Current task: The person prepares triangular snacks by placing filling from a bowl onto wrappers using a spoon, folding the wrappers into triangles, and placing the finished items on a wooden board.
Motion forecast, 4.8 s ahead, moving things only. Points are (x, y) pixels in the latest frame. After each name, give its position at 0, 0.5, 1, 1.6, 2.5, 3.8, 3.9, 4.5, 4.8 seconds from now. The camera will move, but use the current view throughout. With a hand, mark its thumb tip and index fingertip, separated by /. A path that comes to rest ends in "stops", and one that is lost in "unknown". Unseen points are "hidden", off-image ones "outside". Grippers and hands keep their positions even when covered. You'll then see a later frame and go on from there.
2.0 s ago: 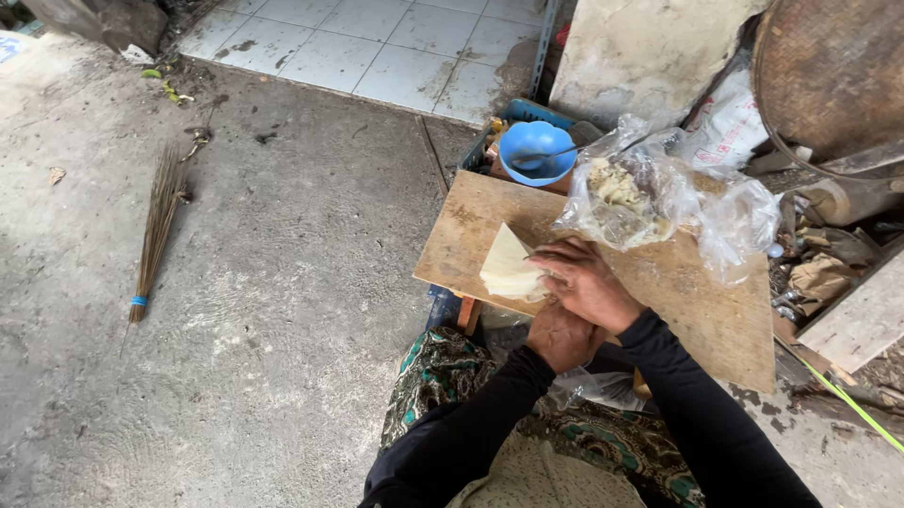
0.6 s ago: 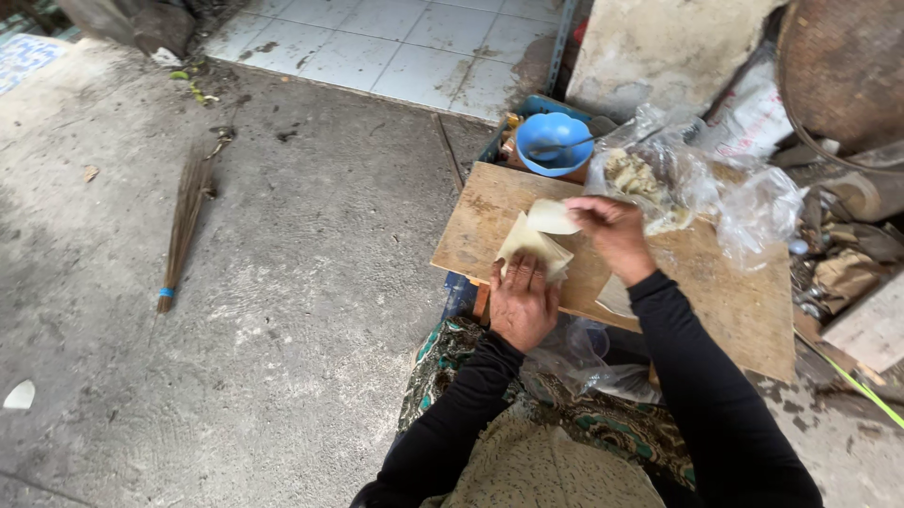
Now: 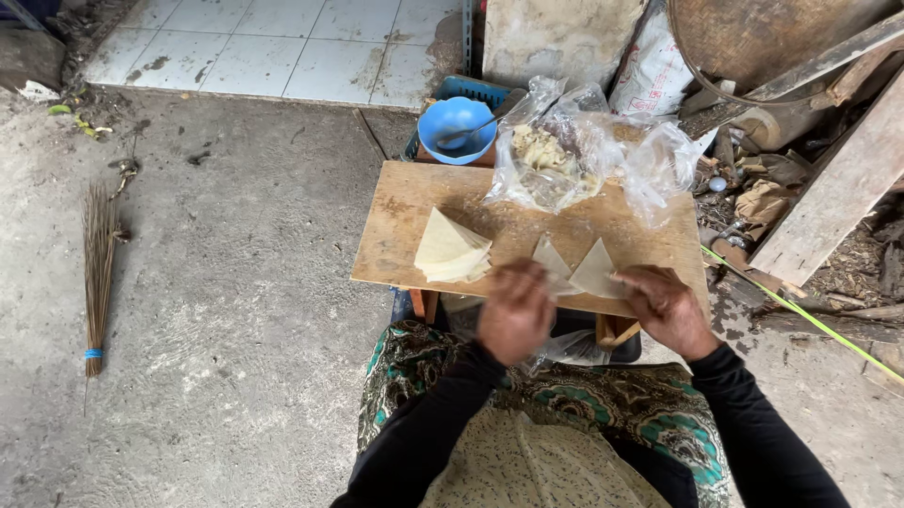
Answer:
clear plastic bag of brown filling: (658, 169) (658, 169) (658, 169) (658, 169) (658, 169) (644, 179) (644, 178) (636, 185) (630, 182)
left hand: (551, 291)/(550, 278) (594, 310)/(586, 278) (593, 311)/(585, 281) (593, 312)/(584, 282) (593, 314)/(585, 281) (588, 310)/(582, 280) (588, 310)/(581, 280) (590, 310)/(582, 290) (607, 276)/(584, 278)
right hand: (629, 288)/(619, 278) (594, 303)/(610, 245) (604, 277)/(604, 241) (609, 227)/(588, 204) (614, 224)/(597, 194) (654, 188)/(654, 180) (652, 189)/(650, 190) (674, 174)/(683, 174) (684, 158)/(688, 156)

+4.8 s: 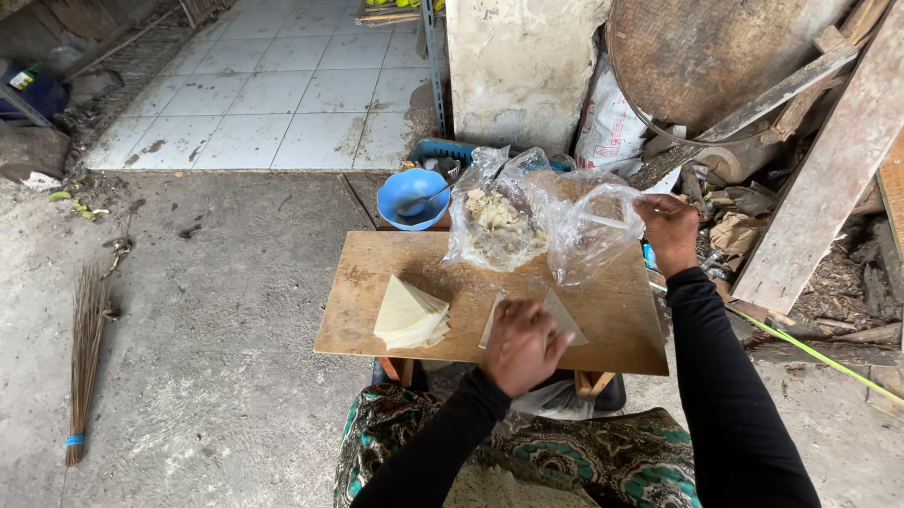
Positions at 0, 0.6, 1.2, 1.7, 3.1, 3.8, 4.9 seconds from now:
clear plastic bag of brown filling: (590, 229) (606, 214) (603, 212) (597, 217) stops
white plastic spoon: hidden hidden hidden hidden (613, 227) (619, 221) (582, 335)
left hand: (569, 330)/(549, 331) (559, 195)/(551, 192) (579, 209)/(566, 208) (539, 181)/(544, 191) (552, 299)/(545, 284) (449, 441)/(447, 437) (448, 442)/(447, 439)
right hand: (638, 203)/(642, 200) (643, 201)/(646, 182) (651, 199)/(631, 190) (643, 201)/(628, 197) (632, 228)/(636, 224) (655, 237)/(657, 231) (633, 360)/(630, 354)

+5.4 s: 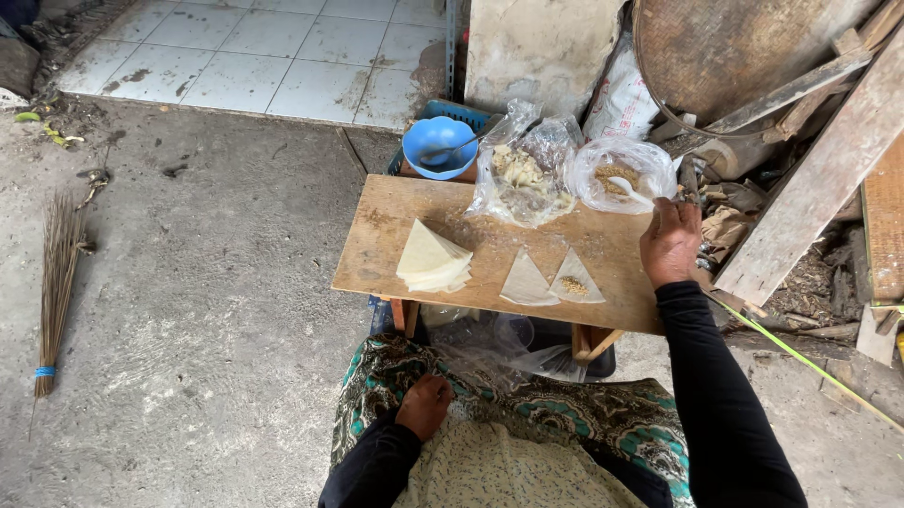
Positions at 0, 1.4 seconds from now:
white plastic spoon: (634, 193) (582, 262)
right hand: (669, 212)/(664, 202) (639, 270)/(630, 266)

